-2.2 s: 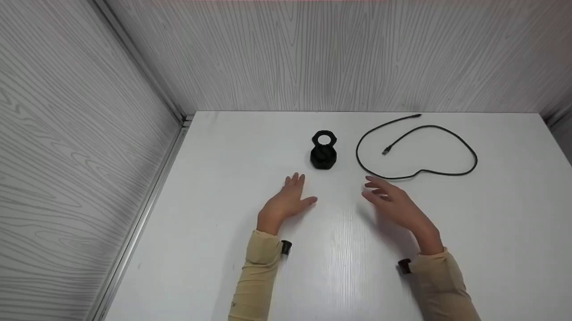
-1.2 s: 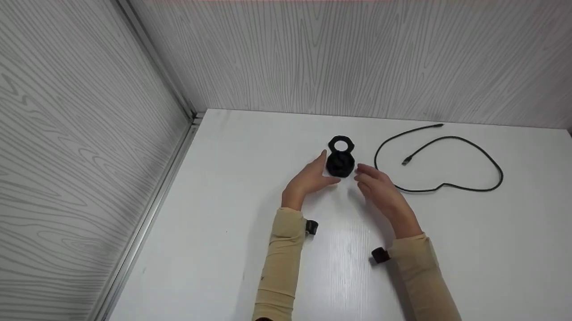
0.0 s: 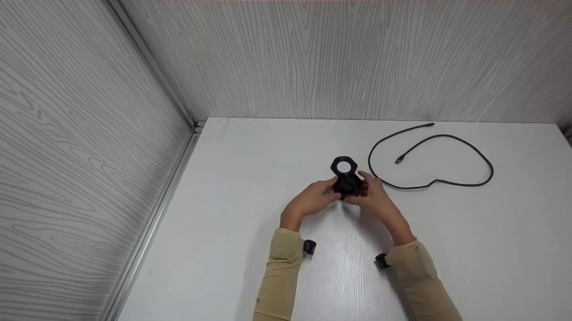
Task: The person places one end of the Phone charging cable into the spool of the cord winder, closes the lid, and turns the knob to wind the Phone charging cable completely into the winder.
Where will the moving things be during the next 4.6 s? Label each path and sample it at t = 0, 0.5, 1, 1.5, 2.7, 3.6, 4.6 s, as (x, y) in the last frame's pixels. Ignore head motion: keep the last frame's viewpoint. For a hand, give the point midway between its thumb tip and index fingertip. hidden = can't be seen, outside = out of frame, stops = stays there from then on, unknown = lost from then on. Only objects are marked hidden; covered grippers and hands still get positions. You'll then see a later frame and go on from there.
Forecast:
left hand: (336, 180) (340, 183) (346, 186) (343, 191) stops
right hand: (348, 180) (350, 186) (349, 190) stops

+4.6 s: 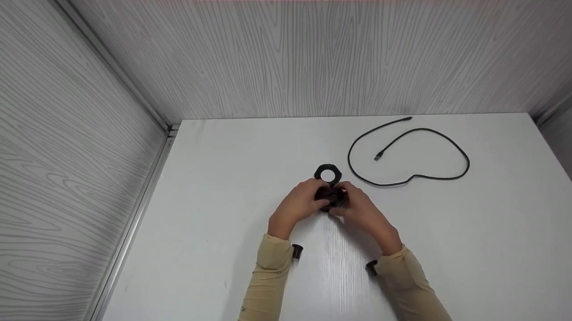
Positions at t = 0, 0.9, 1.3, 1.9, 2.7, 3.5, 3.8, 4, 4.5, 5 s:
black phone charging cable: (417, 176) (417, 176) (420, 181) (427, 184) (437, 184) (445, 189) (455, 188) (458, 187) (463, 185) (462, 186)
left hand: (325, 191) (325, 191) (325, 191) (325, 185) (346, 173) (303, 159) (290, 157) (287, 158) (295, 164) (290, 169)
right hand: (329, 193) (364, 177) (371, 185) (373, 182) (379, 182) (383, 191) (394, 187) (396, 185) (402, 179) (401, 180)

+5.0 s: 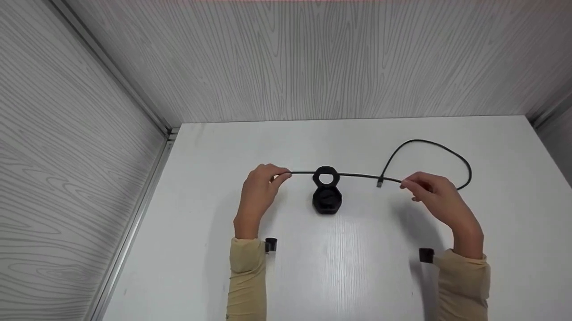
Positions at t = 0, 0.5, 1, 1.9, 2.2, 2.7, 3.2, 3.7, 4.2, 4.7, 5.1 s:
black phone charging cable: (459, 188) (456, 190) (438, 191) (426, 189) (426, 189) (422, 188) (417, 189) (415, 189) (406, 190) (403, 190) (401, 190)
left hand: (288, 171) (297, 175) (302, 180) (310, 184) (312, 182) (318, 184) (319, 186) (318, 186) (305, 183) (314, 186) (314, 189)
right hand: (398, 182) (396, 178) (375, 181) (359, 193) (359, 192) (353, 193) (347, 192) (344, 194) (349, 193) (347, 195) (344, 195)

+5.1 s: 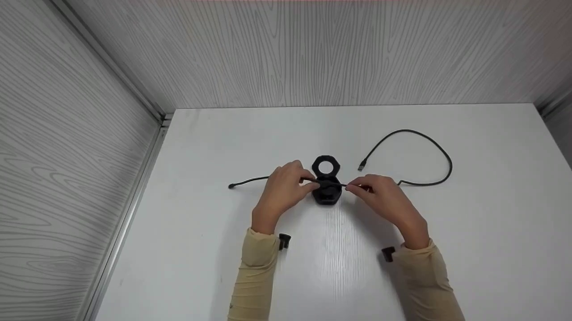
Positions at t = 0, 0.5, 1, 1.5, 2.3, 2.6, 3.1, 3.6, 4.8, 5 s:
right hand: (344, 185) (344, 185) (338, 182) (338, 184) (334, 186) (334, 186) (333, 185) (335, 184) (339, 187) (339, 187)

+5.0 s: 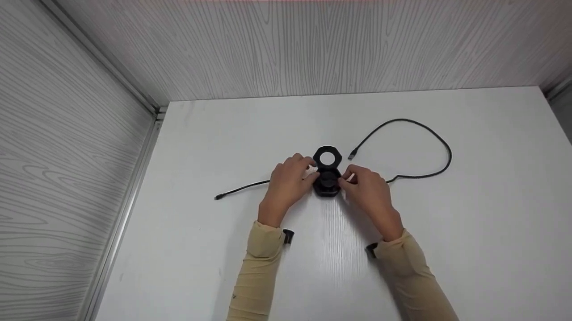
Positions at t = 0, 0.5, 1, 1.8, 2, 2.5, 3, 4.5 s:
left hand: (314, 169) (327, 174) stops

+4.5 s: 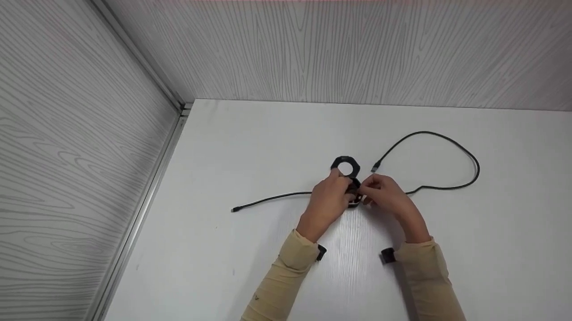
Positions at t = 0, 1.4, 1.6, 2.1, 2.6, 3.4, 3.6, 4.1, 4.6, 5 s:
left hand: (349, 186) (350, 188) (349, 188) (351, 188) (350, 186) (327, 189) (327, 190) (326, 187) (328, 177) (326, 173)
right hand: (356, 185) (358, 187) (357, 187) (359, 186) (359, 185) (357, 186) (358, 187) (360, 182) (359, 175) (357, 169)

